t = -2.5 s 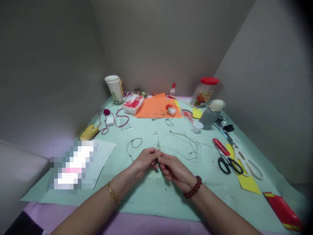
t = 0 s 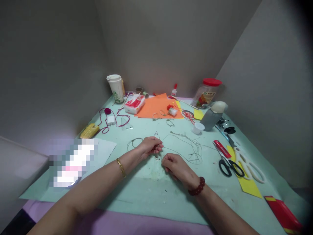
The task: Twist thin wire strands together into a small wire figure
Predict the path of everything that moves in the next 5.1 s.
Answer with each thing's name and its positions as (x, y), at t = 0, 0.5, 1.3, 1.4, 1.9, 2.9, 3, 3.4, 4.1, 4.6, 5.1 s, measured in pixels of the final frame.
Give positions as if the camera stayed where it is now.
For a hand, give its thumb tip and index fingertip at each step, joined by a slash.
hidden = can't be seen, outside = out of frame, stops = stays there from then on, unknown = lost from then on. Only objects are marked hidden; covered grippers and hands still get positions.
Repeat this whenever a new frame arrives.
thin green wire strand: (161, 156) (165, 159) (163, 155) (162, 156) (163, 155) (162, 154) (162, 154) (162, 153) (163, 149) (161, 159) (165, 159)
left hand: (161, 142)/(161, 143) (162, 143)/(161, 143) (162, 143)/(161, 143) (162, 142)/(162, 143) (163, 142)/(162, 144) (162, 141)/(162, 143) (162, 141)/(162, 143) (163, 140)/(162, 142) (162, 138)/(164, 140) (163, 145)/(162, 150) (164, 159)/(162, 166)
right hand: (163, 163)/(166, 167) (168, 164)/(171, 169) (166, 159)/(170, 164) (165, 160)/(169, 164) (166, 161)/(170, 166) (165, 159)/(168, 164) (165, 159)/(168, 164) (165, 158)/(168, 163) (166, 153)/(170, 158) (164, 164)/(166, 169) (167, 155)/(164, 160)

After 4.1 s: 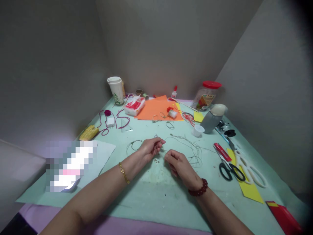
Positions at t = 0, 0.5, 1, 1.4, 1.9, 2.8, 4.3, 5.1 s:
thin green wire strand: (163, 151) (161, 162) (164, 162) (164, 163) (168, 161) (173, 167) (177, 192) (178, 179)
left hand: (162, 141)/(164, 142) (162, 148)/(162, 153) (163, 162)/(162, 170) (165, 164)/(162, 172) (167, 160)/(167, 169) (165, 177)/(162, 180) (172, 193)/(171, 189) (173, 178)/(170, 182)
right hand: (165, 156)/(170, 161) (164, 167)/(166, 172) (166, 158)/(163, 163) (166, 159)/(164, 164) (168, 155)/(170, 160) (184, 157)/(186, 163) (184, 184)/(187, 190) (184, 169)/(186, 173)

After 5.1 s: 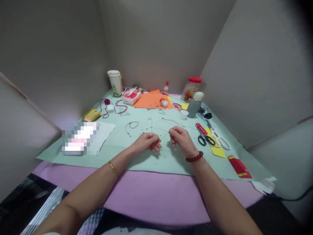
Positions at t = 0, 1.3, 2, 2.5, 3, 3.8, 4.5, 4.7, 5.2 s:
thin green wire strand: (165, 138) (165, 136) (154, 137) (153, 138) (151, 136) (151, 136) (151, 138) (150, 138) (161, 138)
left hand: (161, 137)/(160, 143) (166, 135)/(165, 138) (156, 128)/(155, 133) (152, 127)/(150, 130) (149, 126)/(147, 128) (148, 125)/(146, 127) (149, 125)/(147, 127) (151, 126)/(149, 129) (162, 135)/(160, 137)
right hand: (170, 130)/(171, 135) (167, 133)/(167, 137) (155, 141)/(156, 142) (155, 141)/(158, 145) (155, 144)/(156, 145) (155, 144)/(156, 147) (156, 148)/(155, 150) (157, 143)/(157, 147) (164, 135)/(163, 139)

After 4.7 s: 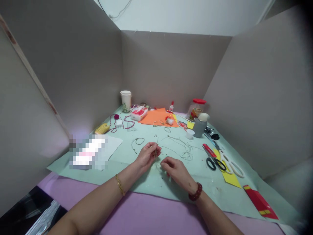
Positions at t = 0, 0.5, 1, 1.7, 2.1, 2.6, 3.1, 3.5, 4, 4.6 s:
thin green wire strand: (157, 156) (168, 158) (168, 160) (168, 161) (167, 160) (170, 158) (173, 154) (164, 159) (165, 161) (167, 162)
left hand: (158, 144)/(156, 146) (169, 154)/(167, 157) (171, 158)/(167, 162) (170, 159)/(166, 164) (170, 160)/(166, 165) (169, 158)/(169, 165) (165, 156)/(166, 162) (159, 150)/(161, 148) (167, 155)/(162, 163) (170, 160)/(162, 163)
right hand: (164, 163)/(163, 167) (171, 155)/(170, 158) (170, 156)/(169, 158) (169, 158)/(167, 159) (168, 158)/(168, 161) (174, 155)/(173, 160) (182, 150)/(183, 154) (172, 157)/(170, 161) (169, 159)/(168, 164) (170, 158)/(170, 163)

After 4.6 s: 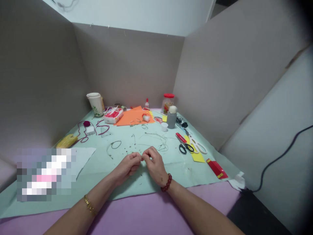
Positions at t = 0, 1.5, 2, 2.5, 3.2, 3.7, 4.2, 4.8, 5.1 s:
thin green wire strand: (142, 159) (143, 143) (145, 152) (146, 158) (143, 154) stops
left hand: (144, 157)/(138, 161) (137, 148)/(135, 153) (142, 150)/(142, 154) (145, 152)/(144, 156) (143, 153)/(142, 157) (142, 153)/(142, 155) (139, 152)/(139, 154) (140, 156)/(141, 160) (142, 158)/(142, 162)
right hand: (145, 154)/(145, 160) (154, 130)/(154, 132) (145, 142)/(149, 147) (145, 150)/(147, 153) (144, 151)/(145, 155) (144, 152)/(145, 155) (141, 155)/(143, 158) (147, 154)/(141, 153) (147, 154)/(141, 155)

